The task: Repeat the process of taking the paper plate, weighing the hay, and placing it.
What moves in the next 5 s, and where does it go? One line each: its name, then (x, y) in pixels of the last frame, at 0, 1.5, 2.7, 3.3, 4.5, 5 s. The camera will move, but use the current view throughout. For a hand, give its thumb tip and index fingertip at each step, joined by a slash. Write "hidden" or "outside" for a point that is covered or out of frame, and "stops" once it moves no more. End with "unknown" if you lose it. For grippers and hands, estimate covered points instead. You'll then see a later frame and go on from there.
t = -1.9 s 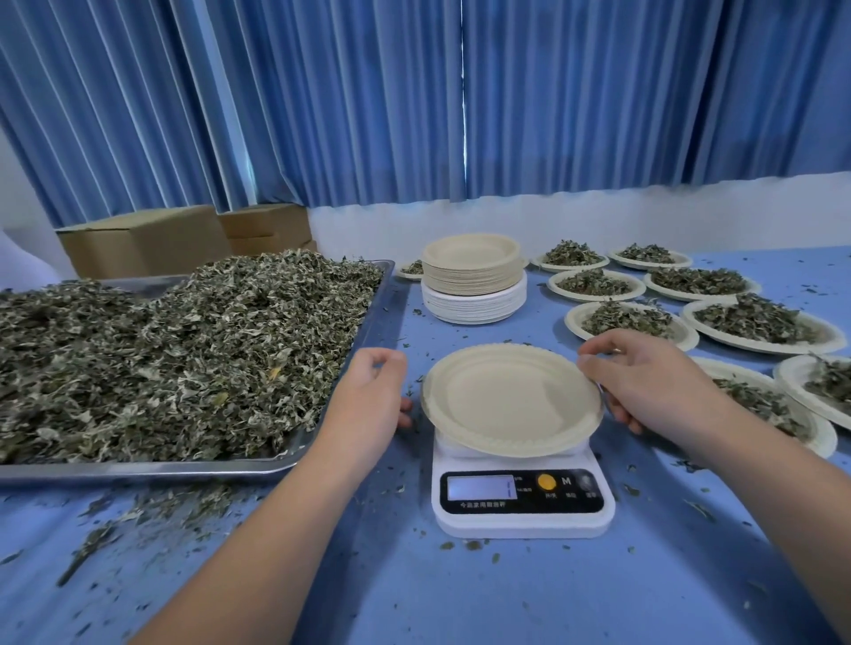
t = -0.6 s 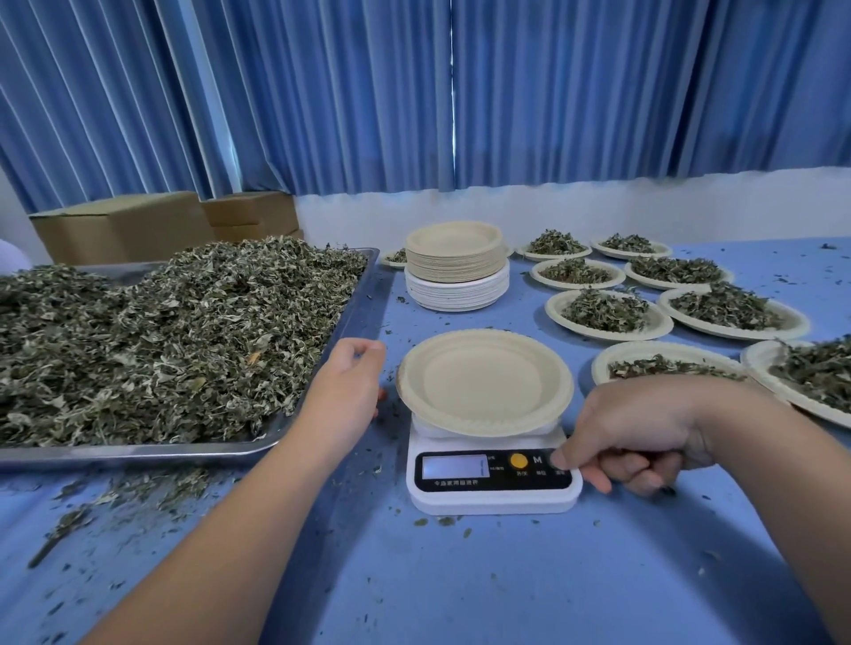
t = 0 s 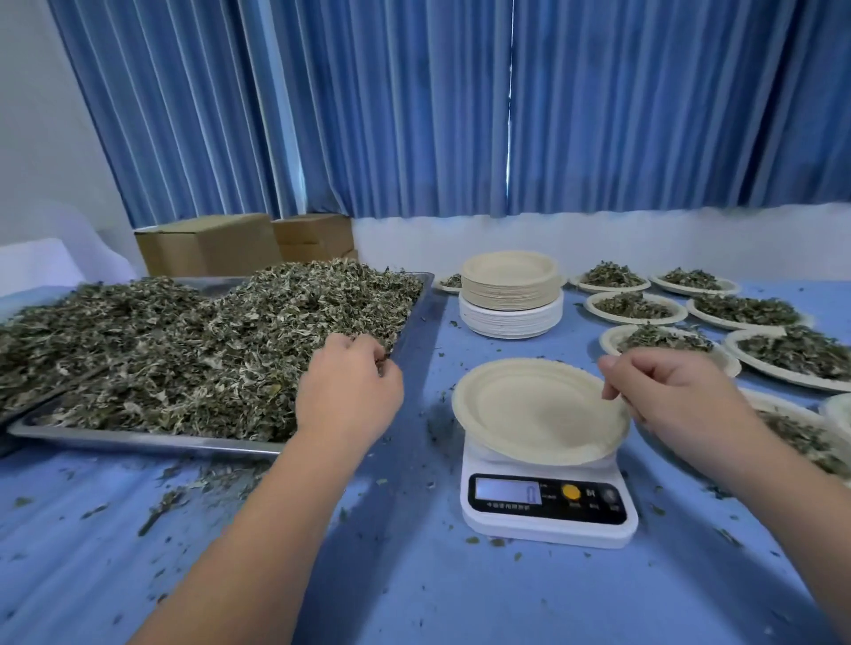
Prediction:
handful of dried leaves: hidden (323, 422) (550, 398) (531, 398) stops
handful of dried leaves: hidden hidden hidden hidden (350, 369) (356, 331)
left hand: (384, 354)/(382, 350) (378, 418)/(339, 445) (601, 383)/(588, 384) (415, 340)/(423, 341) (381, 353)/(361, 362) (388, 317)/(368, 333)
right hand: (597, 357)/(610, 405) (594, 370)/(611, 411) (614, 357)/(637, 394) (601, 363)/(626, 400) stops

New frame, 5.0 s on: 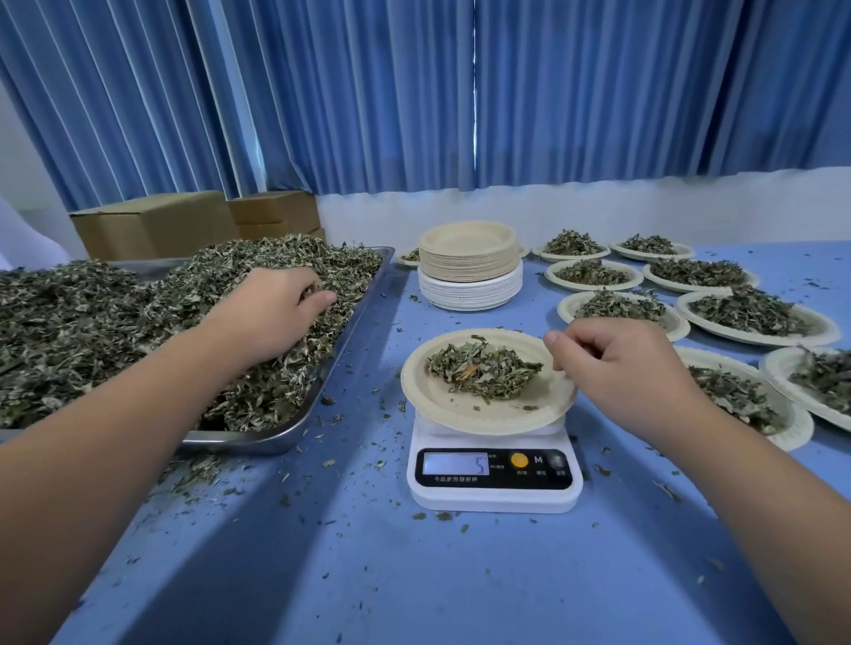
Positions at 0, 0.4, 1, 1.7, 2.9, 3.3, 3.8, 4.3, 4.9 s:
handful of dried leaves: (300, 309) (380, 260) (499, 330) (482, 360) hidden hidden hidden hidden hidden
small clump of dried leaves: hidden hidden hidden hidden (507, 358) (495, 342) (492, 353) (457, 301) (388, 284)
left hand: (334, 292)/(313, 310) (422, 217)/(408, 250) (523, 278)/(521, 302) (401, 287)/(421, 296) (527, 381)/(542, 334) (490, 339)/(519, 343) (500, 362)/(516, 346) (474, 293)/(486, 286) (384, 276)/(389, 260)
right hand: (548, 333)/(573, 370) (549, 330)/(575, 367) (554, 327)/(596, 367) (555, 327)/(580, 366) (558, 325)/(584, 360) (560, 322)/(589, 358) (559, 321)/(594, 362) (559, 322)/(590, 362) (555, 332)/(580, 368)

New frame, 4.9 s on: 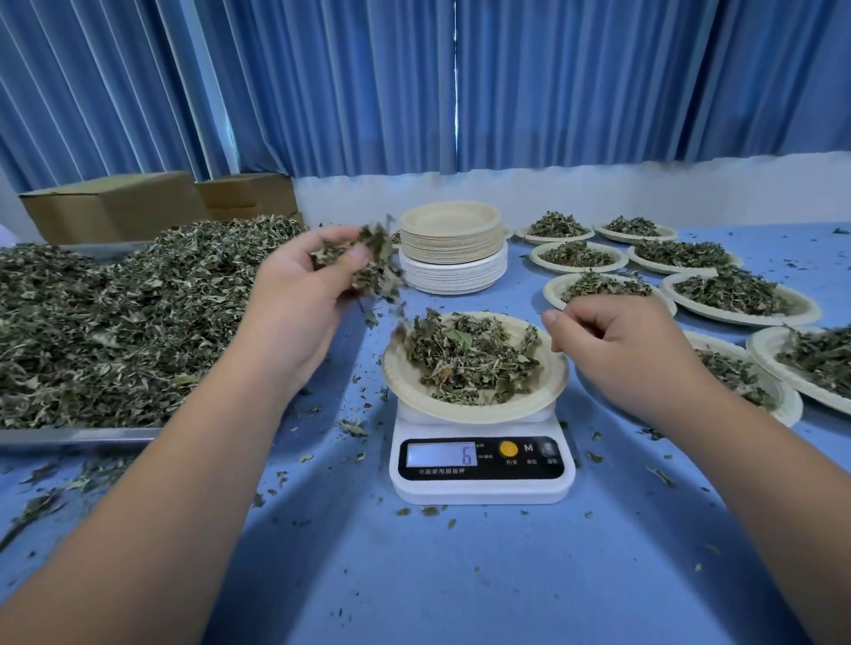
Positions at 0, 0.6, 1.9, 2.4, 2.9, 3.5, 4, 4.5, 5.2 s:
beige paper plate: (475, 366) (475, 366) (475, 366) (475, 366) (475, 366) (500, 336) outside outside outside
small clump of dried leaves: (366, 263) (325, 271) hidden hidden hidden hidden hidden hidden hidden
left hand: (362, 254)/(366, 236) (331, 262)/(335, 242) (363, 417)/(370, 389) (357, 410)/(364, 415) (358, 314)/(365, 315) (415, 334)/(440, 329) (760, 430)/(799, 386) outside outside
right hand: (545, 313)/(570, 351) (545, 316)/(567, 356) (556, 309)/(578, 344) (556, 310)/(577, 347) (564, 303)/(576, 340) (589, 301)/(572, 305) outside outside outside

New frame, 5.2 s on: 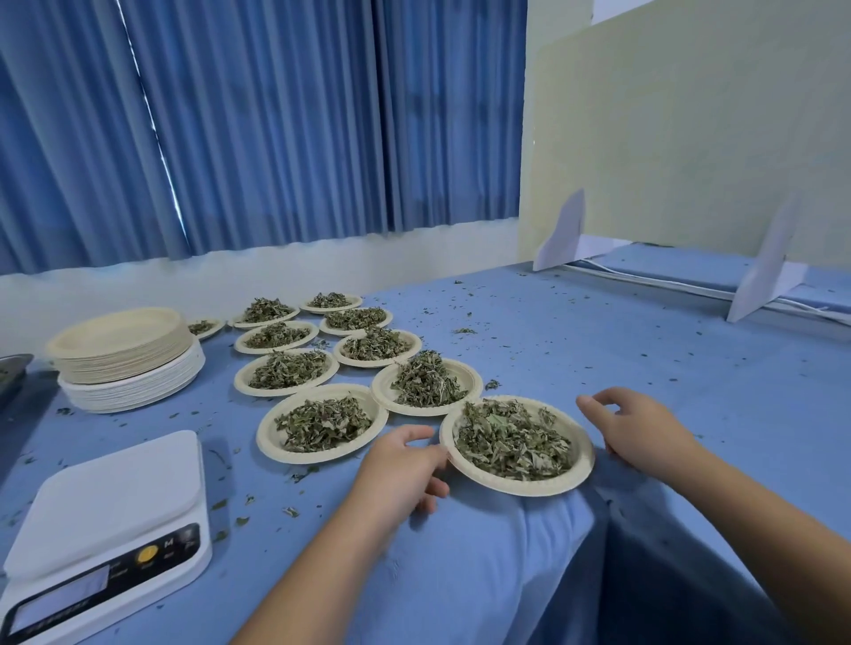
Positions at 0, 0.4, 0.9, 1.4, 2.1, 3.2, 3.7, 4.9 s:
beige paper plate: (114, 334) (114, 334) (114, 334) (114, 334) (87, 329) (116, 464) (129, 481) (120, 482)
left hand: (441, 452)/(438, 429) (312, 409)/(334, 403) outside/(25, 458) (5, 482)/(19, 488) (8, 485)/(28, 481) (17, 489)/(41, 471) outside/(0, 488) outside
right hand: (577, 393)/(583, 405) (466, 380)/(458, 394) (170, 376)/(173, 380) (84, 360)/(102, 321) (94, 336)/(117, 349) (159, 423)/(157, 433) (182, 419)/(178, 402) (217, 391)/(199, 396)

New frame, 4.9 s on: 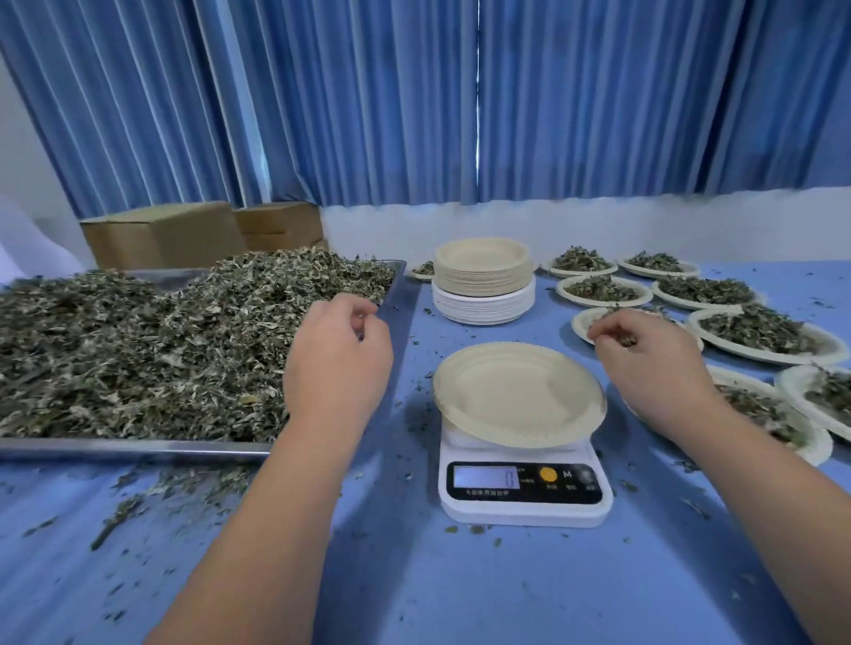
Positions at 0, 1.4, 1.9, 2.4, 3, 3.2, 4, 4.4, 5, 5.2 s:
handful of dried leaves: hidden (288, 421) (331, 360) (524, 368) (519, 393) stops
handful of dried leaves: hidden hidden hidden hidden hidden hidden (323, 348) (296, 347) (307, 328) (345, 294)
left hand: (363, 312)/(373, 306) (339, 408)/(297, 447) (362, 318)/(348, 353) (573, 346)/(560, 347) (322, 350)/(352, 309) (344, 367)/(361, 328) (331, 342)/(347, 342) (331, 338)/(307, 329) (314, 324)/(318, 327) (364, 284)/(369, 289)
right hand: (604, 334)/(585, 333) (588, 339)/(570, 340) stops

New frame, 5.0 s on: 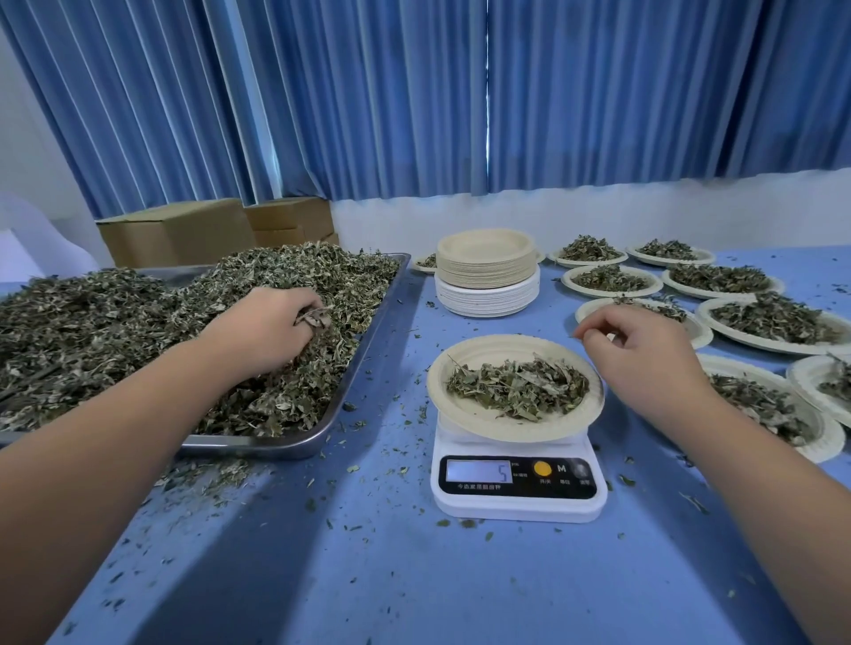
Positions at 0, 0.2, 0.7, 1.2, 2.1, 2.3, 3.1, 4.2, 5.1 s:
beige paper plate: (516, 387) (516, 387) (516, 387) (516, 387) (516, 387) (516, 387) (516, 387) (513, 386) (635, 217)
handful of dried leaves: (308, 323) (344, 288) (517, 325) (513, 354) hidden hidden hidden hidden hidden
left hand: (313, 319)/(318, 322) (360, 278)/(365, 283) (550, 322)/(555, 300) (404, 333)/(433, 323) (432, 414)/(438, 410) (422, 406)/(430, 412) (298, 332)/(301, 322) (432, 378)/(432, 411) (584, 223)/(600, 213)
right hand: (590, 331)/(572, 335) (592, 329)/(574, 333) (596, 328)/(577, 332) (597, 327)/(578, 333) (603, 330)/(585, 336) (605, 332)/(585, 336) (607, 331)/(586, 334) (581, 332)/(597, 389) (692, 224)/(684, 228)

